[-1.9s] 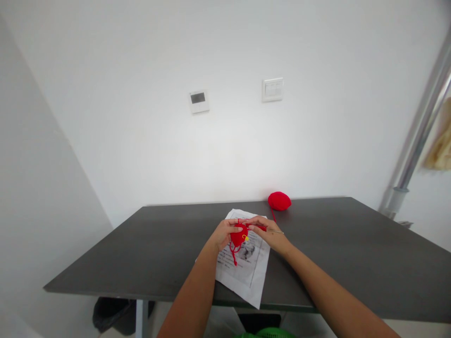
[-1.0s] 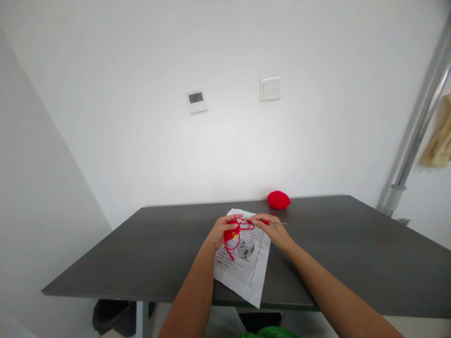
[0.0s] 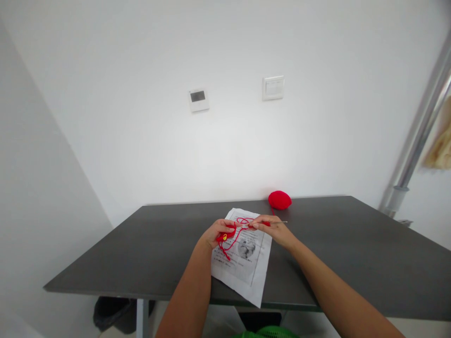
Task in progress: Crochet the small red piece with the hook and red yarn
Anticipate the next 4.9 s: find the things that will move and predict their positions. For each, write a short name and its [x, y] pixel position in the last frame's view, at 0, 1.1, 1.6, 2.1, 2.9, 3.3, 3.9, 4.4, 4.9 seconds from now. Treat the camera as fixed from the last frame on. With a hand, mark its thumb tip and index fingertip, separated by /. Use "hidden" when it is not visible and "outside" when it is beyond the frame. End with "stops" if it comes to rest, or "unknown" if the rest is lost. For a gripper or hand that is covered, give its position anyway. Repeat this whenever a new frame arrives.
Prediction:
small red crochet piece with yellow stitch marker: [226, 235] [235, 236] [238, 236] stops
left hand: [234, 232]/[241, 225] [242, 232]/[244, 228] [246, 232]/[248, 224] [246, 230]/[248, 224] [242, 227]/[243, 215] stops
right hand: [254, 225]/[251, 227] [257, 216]/[256, 219] [249, 225]/[249, 226] [250, 223]/[249, 223] [256, 220]/[253, 222] [256, 221]/[254, 223] [255, 221]/[253, 223] [256, 219]/[254, 222] [251, 222]/[251, 227]

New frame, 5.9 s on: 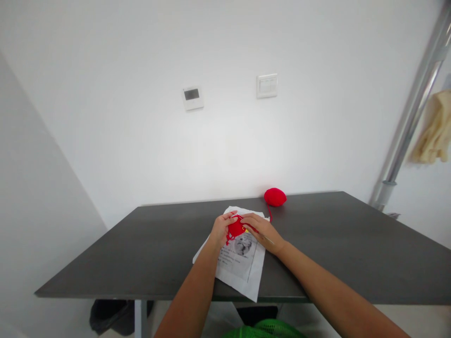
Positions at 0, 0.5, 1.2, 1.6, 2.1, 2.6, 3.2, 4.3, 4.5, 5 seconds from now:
crochet hook with red grip: [252, 227] [250, 230] [254, 227] [254, 226] [261, 221] [263, 216] [261, 220] [255, 229] stops
left hand: [239, 219]/[237, 212] [240, 221]/[236, 210] [234, 223]/[233, 210] [234, 224]/[235, 213] [236, 226]/[237, 216] [237, 226]/[239, 215] [239, 228]/[241, 212] [241, 223]/[244, 215] [242, 226]/[245, 216] [242, 227]/[243, 214]
right hand: [245, 226]/[238, 223] [244, 227]/[238, 225] [245, 225]/[241, 223] [245, 225]/[240, 226] [248, 222]/[246, 225] [252, 218]/[248, 218] [249, 221]/[245, 220] [245, 225]/[240, 223] [247, 222]/[242, 222] [244, 225]/[240, 226]

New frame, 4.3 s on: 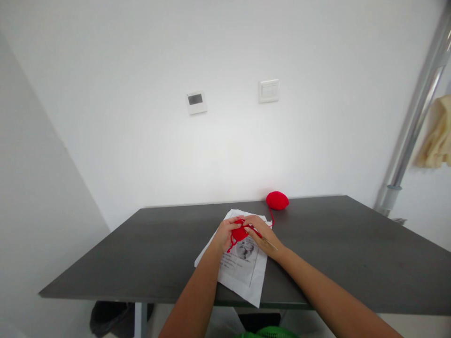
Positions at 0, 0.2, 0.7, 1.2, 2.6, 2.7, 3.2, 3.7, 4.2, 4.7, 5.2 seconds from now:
small red crochet piece with yellow stitch marker: [240, 232] [240, 235] [236, 237] [230, 234] [226, 237] [226, 238] [234, 236] [238, 238] [239, 238] [239, 238] [239, 233]
crochet hook with red grip: [256, 233] [261, 230] [259, 231] [259, 230] [264, 223] [264, 222] [263, 224] [261, 227] [261, 230] [261, 228] [266, 223]
left hand: [243, 226]/[246, 218] [244, 230]/[247, 219] [244, 231]/[245, 218] [238, 228]/[239, 214] [234, 234]/[239, 226] [236, 235]/[241, 226] [241, 231]/[244, 221] [246, 231]/[248, 220] [246, 231]/[248, 221] [246, 232]/[247, 220] [243, 226]/[244, 217]

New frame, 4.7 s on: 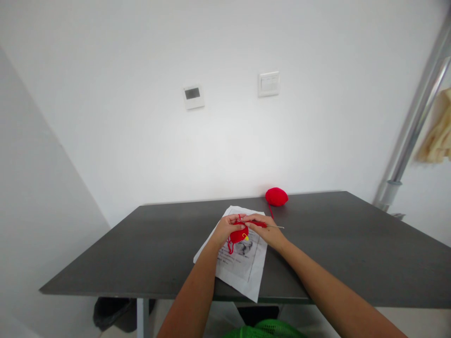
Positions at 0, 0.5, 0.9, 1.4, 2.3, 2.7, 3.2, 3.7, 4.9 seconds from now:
crochet hook with red grip: [261, 224] [266, 219] [266, 218] [270, 218] [266, 221] [259, 226] [261, 228] [253, 233] [263, 221]
right hand: [247, 224]/[243, 222] [251, 218]/[248, 218] [252, 217]/[249, 218] [255, 217]/[251, 221] [250, 220]/[248, 224] [247, 225]/[243, 226] [248, 226]/[243, 222] [244, 227]/[240, 225] [249, 221]/[247, 226]

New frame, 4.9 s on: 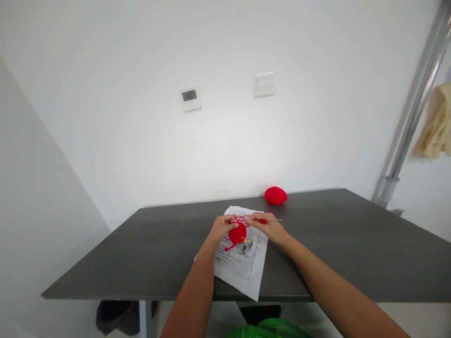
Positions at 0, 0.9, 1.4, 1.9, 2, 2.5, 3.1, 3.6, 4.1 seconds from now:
left hand: [239, 225]/[241, 218] [240, 228]/[244, 218] [243, 227]/[245, 216] [241, 216]/[245, 214] [238, 215]/[243, 215] [237, 213]/[242, 213] [235, 211]/[241, 218] [244, 225]/[247, 216] [238, 223]/[240, 214]

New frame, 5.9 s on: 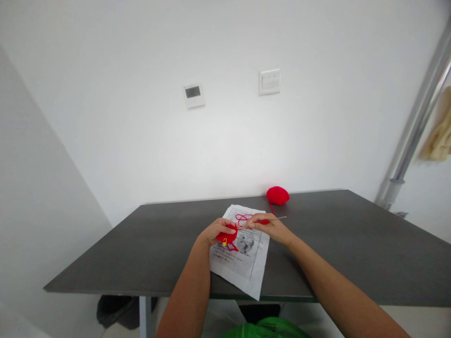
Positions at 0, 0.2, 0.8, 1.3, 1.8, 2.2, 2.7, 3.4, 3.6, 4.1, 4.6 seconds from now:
small red crochet piece with yellow stitch marker: [227, 235] [226, 234] [235, 237] [237, 232] [236, 228] [238, 227] [239, 230] [239, 231] [239, 231] [242, 234] [243, 229]
left hand: [235, 233]/[239, 229] [235, 233]/[238, 229] [239, 230]/[239, 228] [242, 226]/[244, 221] [242, 223]/[245, 218] [241, 221]/[242, 214] [241, 223]/[242, 215] [242, 223]/[243, 215] [242, 223]/[242, 215] [244, 224]/[244, 215] [243, 220]/[242, 211]
right hand: [250, 226]/[248, 227] [251, 229]/[249, 230] [251, 219]/[249, 220] [248, 221]/[245, 221] [248, 219]/[244, 220] [250, 217]/[246, 219] [253, 215]/[248, 220] [253, 219]/[250, 225] [252, 219]/[248, 224] [246, 224]/[242, 229] [249, 222]/[244, 220]

